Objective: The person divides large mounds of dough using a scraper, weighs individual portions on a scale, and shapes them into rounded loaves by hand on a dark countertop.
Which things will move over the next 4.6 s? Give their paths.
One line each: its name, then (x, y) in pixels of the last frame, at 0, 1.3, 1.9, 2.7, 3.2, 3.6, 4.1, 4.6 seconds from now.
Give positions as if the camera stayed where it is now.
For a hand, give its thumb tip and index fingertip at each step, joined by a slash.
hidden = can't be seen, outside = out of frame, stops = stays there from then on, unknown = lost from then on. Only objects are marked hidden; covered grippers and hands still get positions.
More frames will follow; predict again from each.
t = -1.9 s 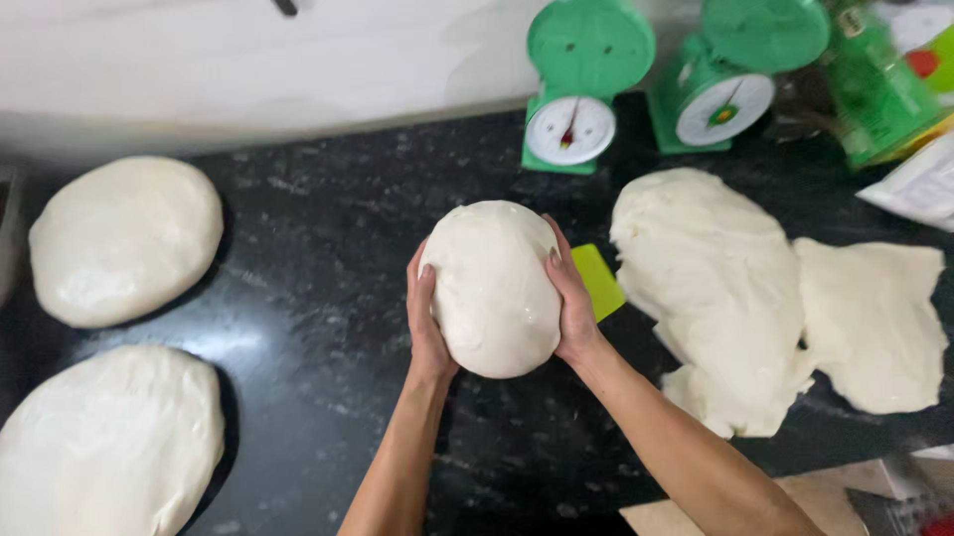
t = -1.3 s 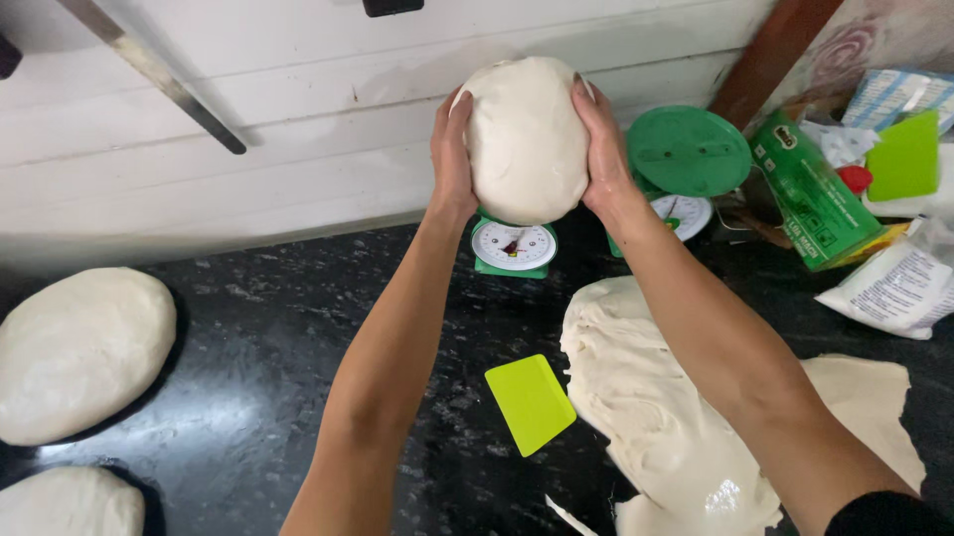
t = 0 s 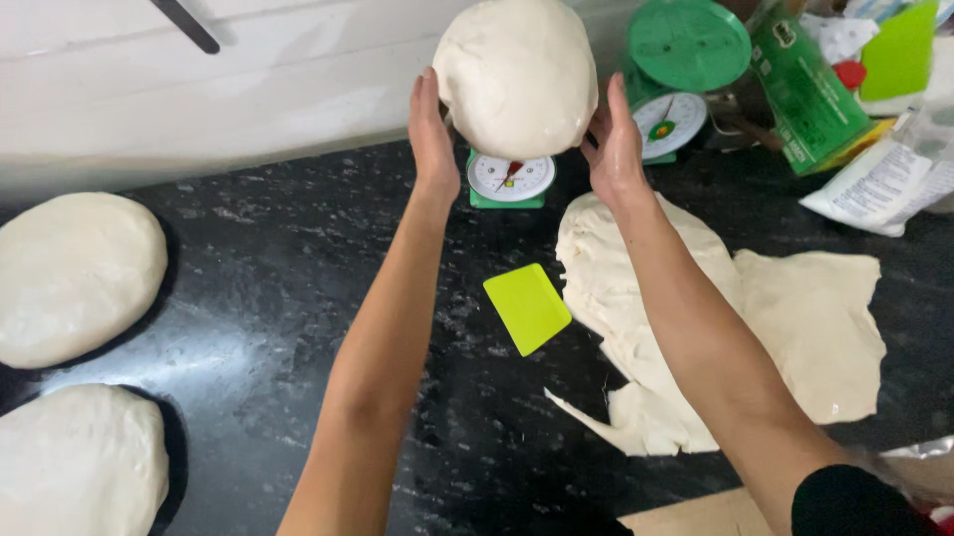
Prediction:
smooth round dough loaf: (516, 74) (317, 379) (328, 390) (353, 391) (351, 389) (352, 369) (352, 375) (364, 379)
left hand: (428, 80)/(425, 80) (235, 377)/(200, 374) (258, 350)/(283, 351) (271, 341)/(274, 343) (285, 344)/(314, 357) (307, 312)/(282, 309) (290, 286)/(308, 294) (274, 393)/(312, 378)
right hand: (619, 83)/(585, 82) (343, 324)/(373, 288) (333, 312)/(354, 330) (364, 319)/(400, 315) (311, 324)/(339, 340) (353, 315)/(394, 295) (323, 310)/(362, 320) (308, 333)/(346, 322)

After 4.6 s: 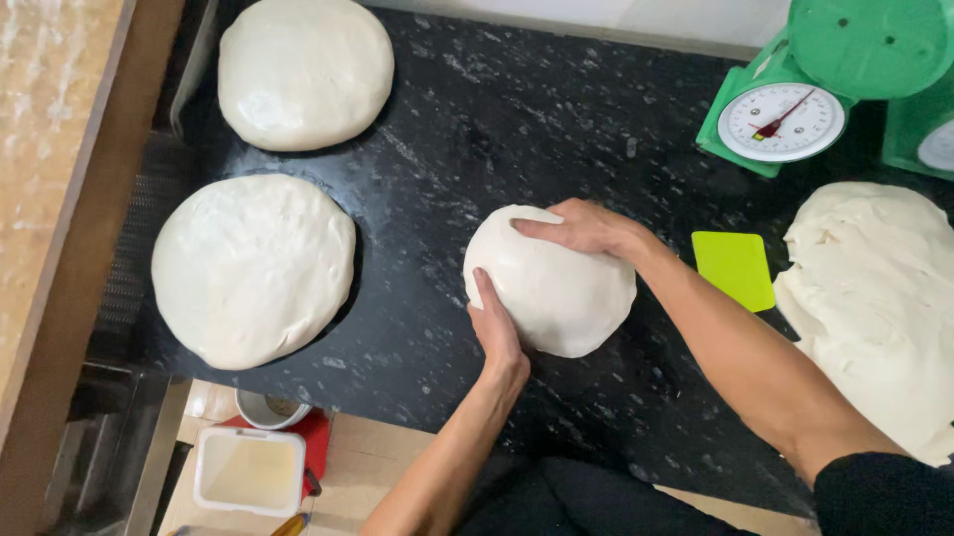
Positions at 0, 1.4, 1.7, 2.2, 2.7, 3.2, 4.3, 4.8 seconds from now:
smooth round dough loaf: (550, 281) (544, 267) (529, 222) (471, 93) (481, 92) (471, 104) (460, 117) (463, 118)
left hand: (475, 264)/(493, 261) (493, 230)/(494, 252) (479, 170)/(492, 188) (420, 51)/(419, 71) outside outside (520, 34)/(533, 14) (463, 118)/(456, 82)
right hand: (518, 217)/(538, 218) (581, 224)/(570, 223) (570, 180)/(560, 175) (491, 42)/(524, 37) (414, 53)/(424, 6) (398, 72)/(411, 20) (474, 101)/(488, 49) (462, 122)/(479, 83)

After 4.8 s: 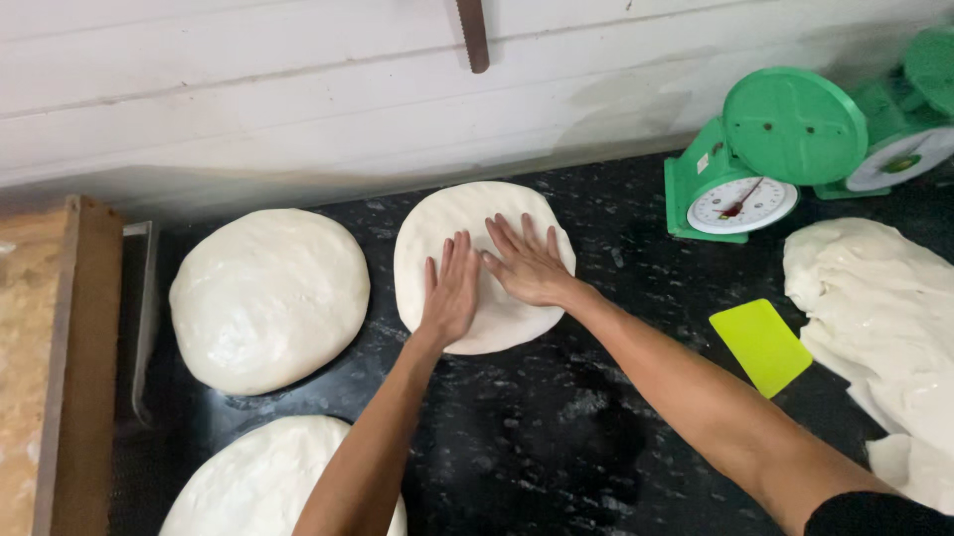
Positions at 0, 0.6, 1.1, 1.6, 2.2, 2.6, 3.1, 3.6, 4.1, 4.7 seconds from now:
smooth round dough loaf: (483, 265) (496, 258) (487, 260) (498, 254) (488, 256) (490, 258) (472, 248) (462, 256) (481, 251) (496, 248)
left hand: (488, 270)/(465, 233) (445, 235)/(425, 208) (444, 247)/(413, 222) (454, 183)/(448, 161) (441, 199)/(429, 175) (449, 247)/(429, 215) (490, 284)/(462, 247) (548, 298)/(528, 255) (451, 199)/(437, 169) (451, 254)/(431, 218)
right hand: (483, 269)/(485, 225) (473, 248)/(481, 210) (434, 214)/(440, 178) (493, 191)/(508, 163) (446, 185)/(449, 154) (439, 217)/(449, 179) (472, 239)/(469, 201) (478, 209)/(482, 172) (467, 194)/(466, 159) (467, 224)/(468, 190)

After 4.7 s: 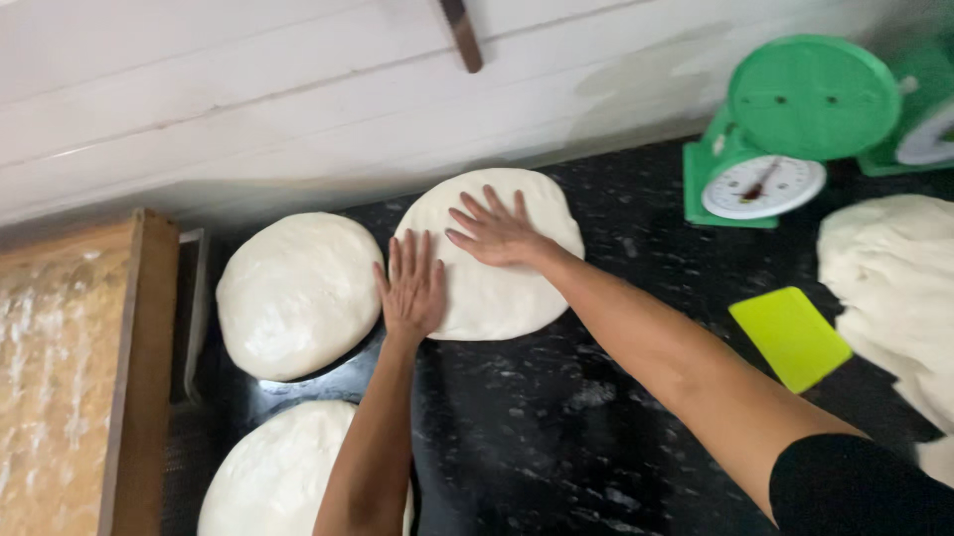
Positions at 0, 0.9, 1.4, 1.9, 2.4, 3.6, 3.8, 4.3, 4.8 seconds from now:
lime green dough scraper: (790, 338) (870, 393) outside outside outside outside outside outside outside
small dough piece: hidden hidden hidden outside outside (839, 406) outside outside outside
left hand: (441, 265)/(420, 231) (799, 407)/(769, 357) (914, 469)/(871, 416) outside outside (862, 388)/(831, 365) outside outside (932, 311)/(884, 302)
right hand: (452, 234)/(454, 201) (782, 379)/(826, 331) outside outside outside outside/(945, 358) outside outside outside

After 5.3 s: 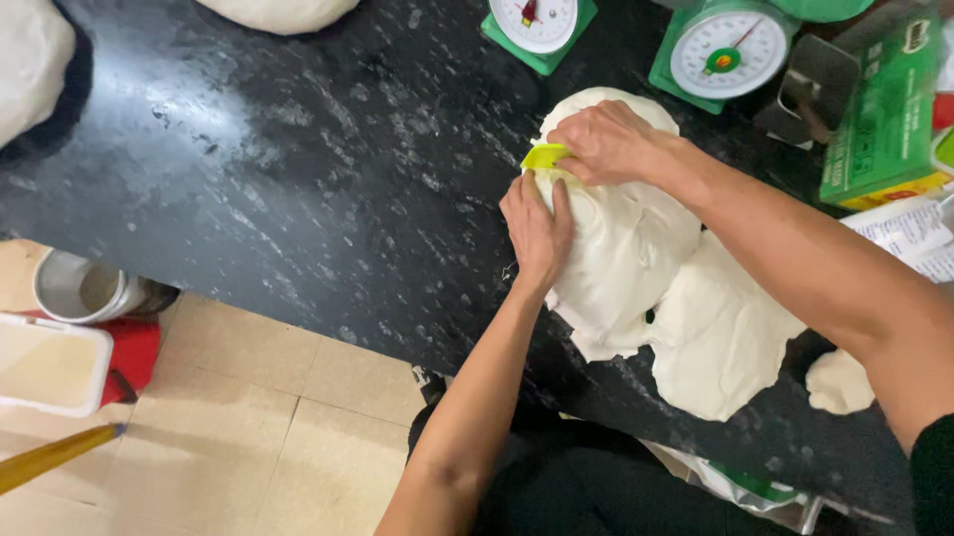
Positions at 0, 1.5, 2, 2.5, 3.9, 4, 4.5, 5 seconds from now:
lime green dough scraper: (546, 156) (565, 234) (661, 230) (707, 274) (544, 271) (536, 231) (543, 255) (575, 271)
large cut dough portion: (614, 268) (589, 318) (639, 323) (580, 320) (474, 314) (451, 293) (467, 293) (439, 278)
left hand: (564, 191)/(531, 174) (583, 328)/(559, 287) (647, 319)/(629, 262) (588, 287)/(582, 237) (489, 259)/(473, 235) (448, 237)/(432, 204) (474, 225)/(472, 226) (367, 231)/(374, 209)
right hand: (564, 171)/(567, 162) (577, 236)/(579, 227) (659, 256)/(658, 245) (696, 257)/(716, 265) (542, 282)/(547, 282) (543, 245)/(553, 255) (535, 266)/(534, 259) (519, 263)/(541, 234)

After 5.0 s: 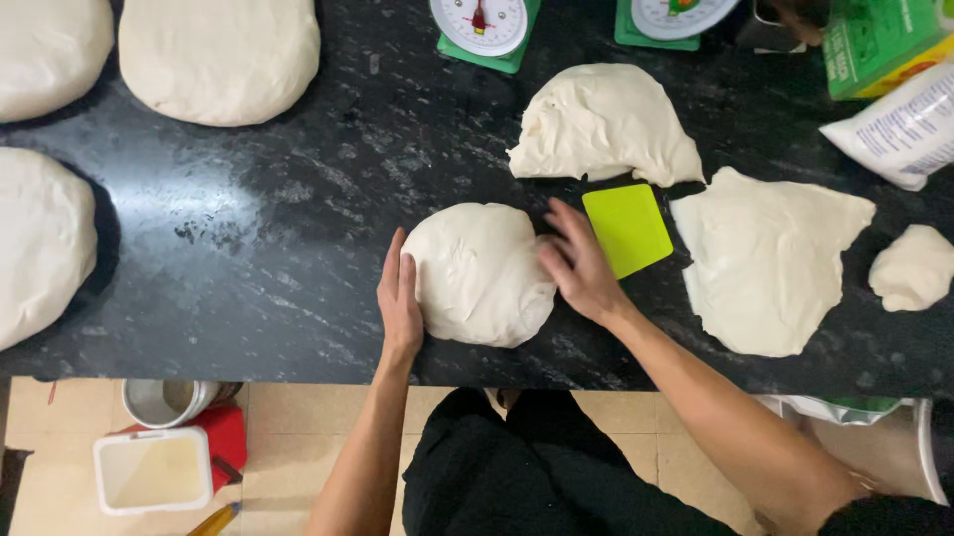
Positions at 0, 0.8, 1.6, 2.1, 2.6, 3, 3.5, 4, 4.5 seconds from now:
lime green dough scraper: (628, 229) (628, 229) (628, 229) (628, 229) (588, 229) (636, 255) (917, 330) outside (636, 227)
small dough piece: (912, 268) (912, 268) (912, 268) (912, 268) (912, 268) (912, 268) (922, 254) (892, 185) (559, 237)
large cut dough portion: (479, 274) (469, 273) outside outside outside stops
left hand: (400, 255)/(398, 232) (423, 243)/(422, 211) outside outside (387, 43)/(387, 30) (582, 189)/(592, 176) (918, 274)/(895, 229) (897, 223)/(862, 164) (561, 291)/(540, 194)
right hand: (550, 235)/(561, 200) (535, 279)/(576, 236) outside outside (613, 206)/(643, 188) (638, 252)/(658, 248) (906, 324)/(920, 324) (909, 267)/(917, 261) (626, 221)/(636, 206)

